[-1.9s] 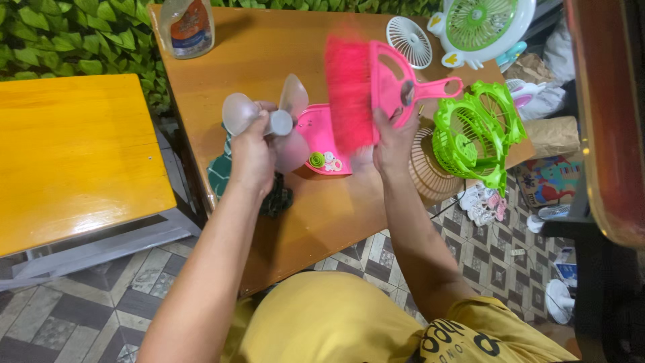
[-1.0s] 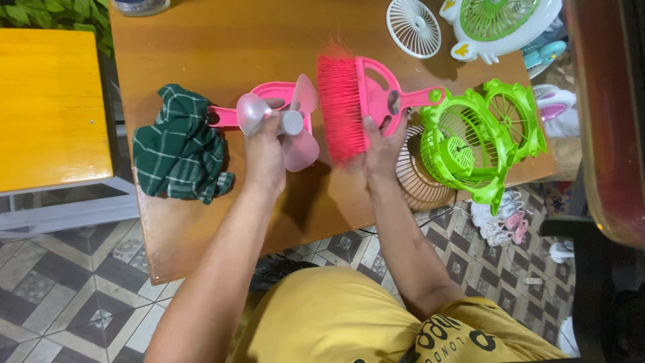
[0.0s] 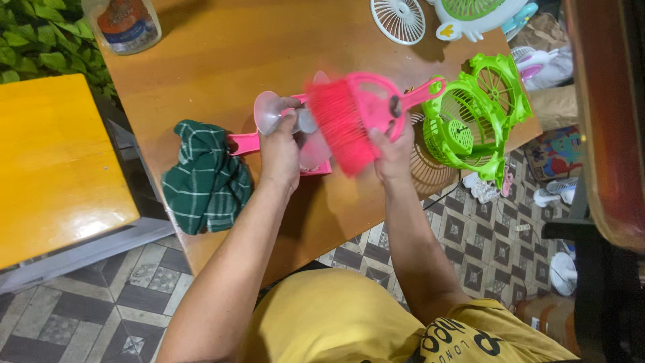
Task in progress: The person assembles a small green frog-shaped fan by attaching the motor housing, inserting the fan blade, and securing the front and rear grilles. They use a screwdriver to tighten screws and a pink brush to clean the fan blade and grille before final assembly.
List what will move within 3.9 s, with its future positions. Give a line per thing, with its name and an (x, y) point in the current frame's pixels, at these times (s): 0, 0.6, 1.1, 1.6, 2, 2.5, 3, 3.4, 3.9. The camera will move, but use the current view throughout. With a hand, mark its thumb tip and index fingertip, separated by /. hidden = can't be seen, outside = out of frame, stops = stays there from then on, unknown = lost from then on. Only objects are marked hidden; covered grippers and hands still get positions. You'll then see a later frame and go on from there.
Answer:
translucent three-blade fan propeller: (304, 121) (320, 120) (348, 95) (323, 95) (378, 95) (523, 129) (503, 144) (502, 141) (497, 141)
pink hand brush: (363, 116) (399, 87) (434, 97) (373, 66) (349, 63) stops
left hand: (290, 109)/(297, 101) (304, 110)/(312, 102) (336, 95)/(337, 86) (335, 102)/(307, 82) (380, 104)/(368, 77) (513, 131)/(511, 112) (491, 144)/(488, 130) (493, 140)/(492, 123) (490, 140)/(485, 125)
right hand: (371, 122)/(401, 90) (398, 105)/(434, 84) (434, 122)/(448, 91) (381, 78)/(377, 66) (397, 107)/(401, 83) (532, 139)/(530, 137) (507, 148)/(504, 141) (503, 147)/(499, 141) (498, 147)/(496, 141)

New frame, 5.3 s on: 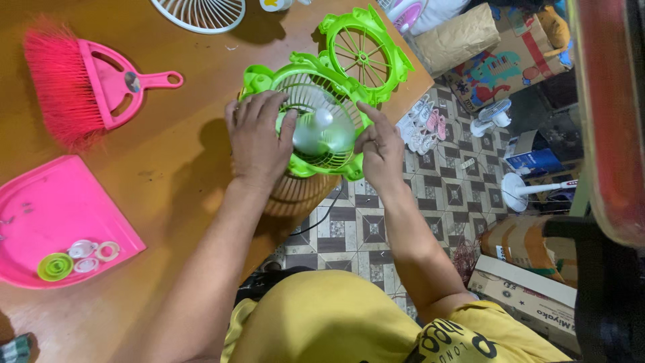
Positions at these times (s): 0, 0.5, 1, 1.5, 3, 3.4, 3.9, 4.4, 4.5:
translucent three-blade fan propeller: (322, 120) (319, 124) (311, 131) (283, 119) stops
green frog-face front frame: (363, 57) (363, 57) (363, 57) (363, 57) (216, 18) (100, 159) (23, 178) (23, 168) (25, 169)
green rear fan housing with motor: (312, 121) (309, 126) (303, 133) (288, 136) (281, 119) stops
left hand: (293, 114)/(284, 97) (287, 128)/(278, 109) (243, 128)/(229, 91) (204, 119)/(196, 84) (145, 146)/(154, 121) outside outside outside outside
right hand: (369, 147)/(358, 109) (357, 140)/(349, 109) (348, 121)/(340, 97) (369, 101)/(364, 84) (281, 123)/(305, 71) (176, 208)/(167, 200) (174, 100)/(169, 96) (164, 83)/(161, 50) (159, 87)/(162, 68)

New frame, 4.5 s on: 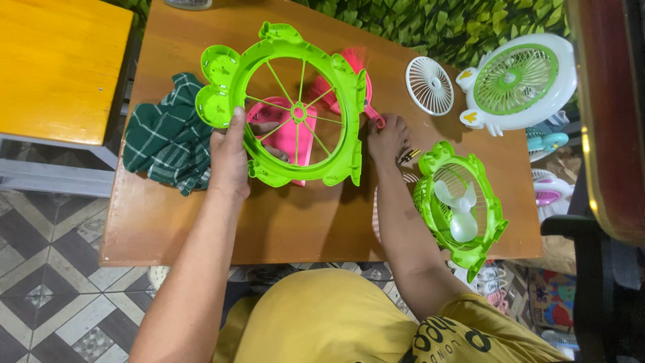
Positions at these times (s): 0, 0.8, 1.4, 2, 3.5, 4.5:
pink hand brush: (353, 86) (383, 140) (311, 79) (347, 81) (345, 139) (377, 126)
green frog-face front frame: (297, 111) (281, 107) (272, 132) (279, 118) (290, 50) (287, 72)
left hand: (236, 110)/(250, 108) (240, 95)/(238, 85) (250, 105)/(251, 96) (246, 98)/(248, 90) (227, 24)/(238, 25) (240, 34)/(251, 35)
right hand: (372, 125)/(383, 118) (399, 129)/(415, 115) (327, 73)/(329, 68) (359, 79)/(367, 72) (369, 124)/(377, 112) (383, 105)/(388, 95)

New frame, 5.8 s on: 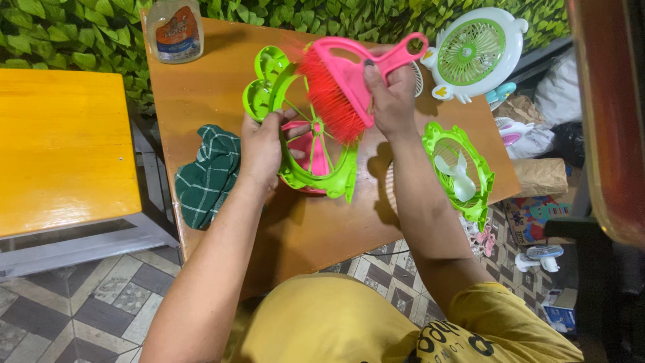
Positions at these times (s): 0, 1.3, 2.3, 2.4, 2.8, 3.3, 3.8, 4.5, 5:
pink hand brush: (348, 84) (377, 118) stops
green frog-face front frame: (312, 128) (283, 96) (458, 124) (481, 125) (511, 157) (501, 184) (497, 192) (497, 191) (495, 187)
left hand: (278, 111)/(276, 101) (229, 87)/(228, 85) (391, 112)/(364, 63) (411, 121)/(389, 70) (465, 150)/(445, 106) (452, 165)/(453, 141) (450, 176)/(454, 152) stops
right hand: (371, 66)/(372, 55) (382, 137)/(400, 114) (504, 161)/(514, 141) (531, 161)/(541, 139) (552, 181)/(548, 167) (536, 204)/(525, 198) (529, 209)/(517, 205) (529, 208)/(516, 206) (526, 202)/(515, 204)

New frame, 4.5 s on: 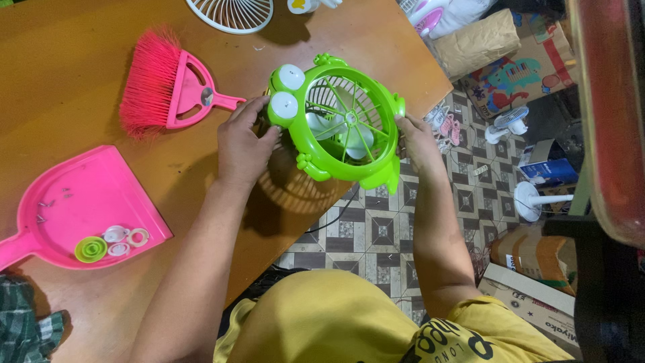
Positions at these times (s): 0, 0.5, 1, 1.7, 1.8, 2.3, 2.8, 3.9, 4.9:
green frog-face front frame: (349, 119) (344, 114) (344, 115) (333, 121) (329, 122) (317, 119) (270, 120) stops
green rear fan housing with motor: (337, 125) (337, 125) (337, 125) (326, 128) (324, 127) (314, 124) (273, 135) stops
round white fan grille: (230, 10) (230, 10) (230, 10) (230, 10) (230, 10) (230, 10) (230, 10) (230, 10) (60, 15)
left hand: (277, 128)/(267, 99) (281, 127)/(267, 96) (281, 128)/(267, 94) (266, 137)/(253, 125) (269, 143)/(249, 125) (234, 104)/(239, 118) (203, 118)/(199, 117) (118, 88)/(111, 86) (95, 92)/(82, 67)
right hand: (399, 116)/(389, 117) (395, 110)/(387, 116) (399, 127)/(400, 115) (384, 132)/(377, 112) (384, 126)/(372, 105) (359, 74)/(346, 78) (330, 54)/(332, 42) (225, 43)/outside (157, 116)/(33, 29)

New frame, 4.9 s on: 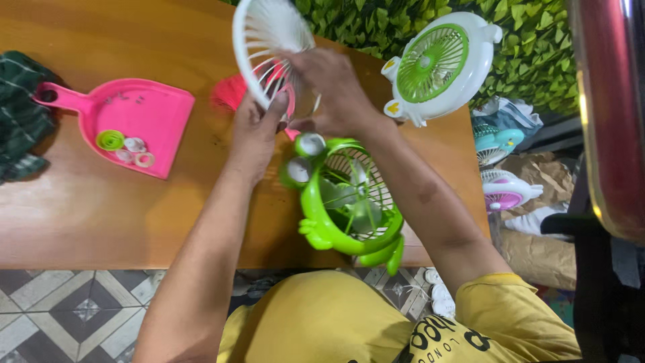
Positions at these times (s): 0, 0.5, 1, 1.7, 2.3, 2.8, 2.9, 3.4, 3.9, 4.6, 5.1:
pink hand brush: (247, 94) (247, 94) (243, 80) (195, 52) (211, 86) outside outside outside outside outside outside
round white fan grille: (274, 52) (161, 77) (151, 101) (138, 105) (132, 104) (57, 86) (40, 84) (53, 94) (49, 69) (37, 56) (12, 62)
left hand: (282, 96)/(282, 81) (167, 101)/(171, 91) (144, 107)/(160, 96) (124, 106)/(150, 96) (128, 112)/(139, 97) (65, 98)/(77, 83) (51, 94)/(67, 82) (61, 97)/(80, 86) (71, 86)/(83, 69) (27, 42)/(70, 57) (14, 48)/(54, 66)
right hand: (296, 128)/(286, 53) (292, 128)/(291, 97) (297, 126)/(286, 89) (283, 75)/(293, 53) (268, 103)/(279, 95) (183, 91)/(186, 77) (181, 94)/(190, 86) (186, 91)/(194, 82) (185, 97)/(201, 77) (160, 73)/(177, 65) (164, 96)/(175, 88)

